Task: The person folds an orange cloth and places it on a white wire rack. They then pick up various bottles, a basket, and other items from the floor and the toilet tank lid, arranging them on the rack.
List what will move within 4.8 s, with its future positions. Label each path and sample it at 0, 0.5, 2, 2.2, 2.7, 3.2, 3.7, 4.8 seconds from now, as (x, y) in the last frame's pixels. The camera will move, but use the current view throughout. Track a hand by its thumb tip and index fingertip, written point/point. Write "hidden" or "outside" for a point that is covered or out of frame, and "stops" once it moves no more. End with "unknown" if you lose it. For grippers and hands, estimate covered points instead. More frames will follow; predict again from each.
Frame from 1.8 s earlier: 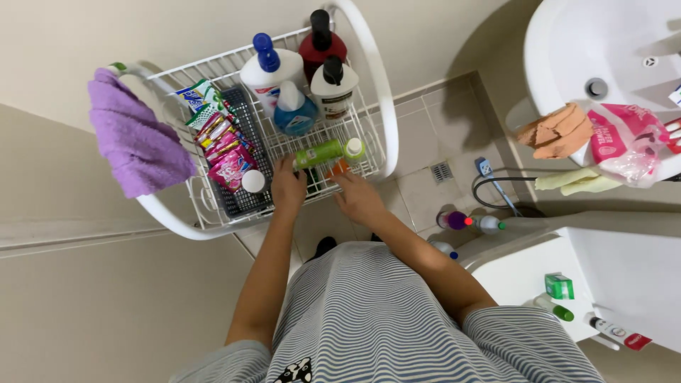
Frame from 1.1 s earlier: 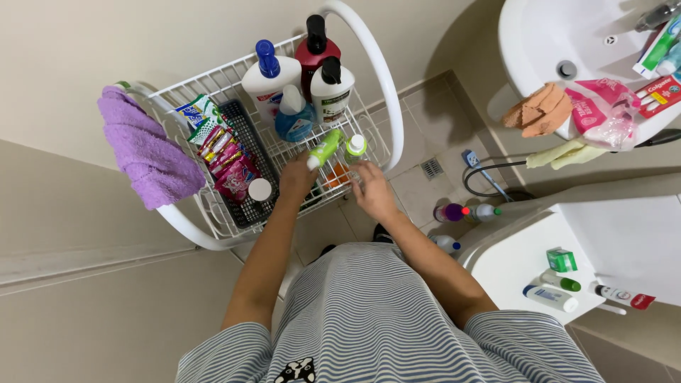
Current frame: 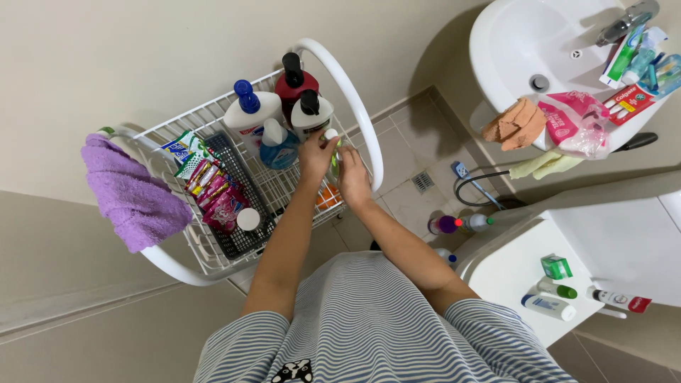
lime green bottle with white cap: (331, 141) (336, 113) stops
lime green bottle with white cap: (336, 163) (342, 159) (349, 128) stops
white shampoo bottle with blue cap: (549, 306) (549, 306) (549, 306) (549, 306) (549, 306) (549, 306) (549, 306) (579, 353)
pale bottle with dark green cap: (557, 288) (557, 288) (557, 288) (557, 288) (557, 288) (557, 288) (557, 288) (672, 368)
left hand: (338, 139)/(327, 131) (333, 167)/(318, 154) (480, 319)/(478, 312) (512, 368)/(508, 369) outside outside (610, 382)/(601, 350) (591, 362)/(575, 341)
right hand: (341, 163)/(338, 148) (342, 167)/(344, 152) (507, 334)/(509, 325) outside/(541, 376) outside outside (635, 357)/(638, 349) (654, 367)/(654, 359)

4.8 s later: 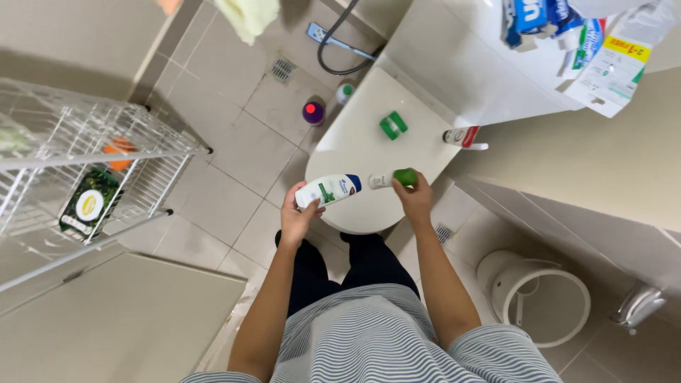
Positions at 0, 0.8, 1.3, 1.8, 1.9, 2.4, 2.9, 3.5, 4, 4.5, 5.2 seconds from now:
white shampoo bottle with blue cap: (328, 190) (121, 184) (16, 211) outside outside outside outside outside stops
pale bottle with dark green cap: (392, 180) (202, 119) (78, 149) outside outside outside outside outside outside outside outside
left hand: (317, 202)/(306, 183) (31, 210)/(24, 202) outside outside outside outside outside outside outside outside outside
right hand: (392, 182)/(402, 171) (125, 122)/(126, 132) outside outside outside outside outside outside outside outside outside

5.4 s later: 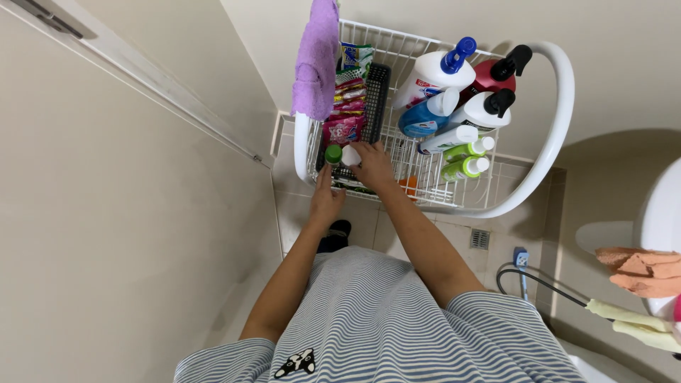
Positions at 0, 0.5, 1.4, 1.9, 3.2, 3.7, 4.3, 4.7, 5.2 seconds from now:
small bottle with round white cap: (351, 156) (353, 169) (340, 190) stops
left hand: (344, 191)/(328, 164) (353, 206)/(342, 177) (423, 279)/(421, 275) outside (595, 340)/(598, 331) (672, 312)/(668, 306) (674, 296)/(672, 289) (678, 296)/(674, 290) outside
right hand: (352, 167)/(352, 141) (355, 188)/(358, 162) (449, 307)/(449, 311) outside outside outside outside outside outside

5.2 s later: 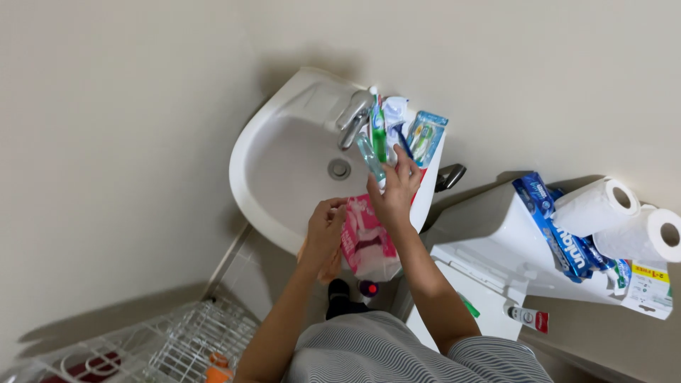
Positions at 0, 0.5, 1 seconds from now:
small clear teal bottle: (371, 159) (319, 248) (221, 316)
left hand: (342, 209)/(344, 204) (332, 254)/(320, 233) (233, 315)/(228, 296)
right hand: (371, 179)/(380, 167) (322, 260)/(334, 235) (245, 311)/(241, 292)

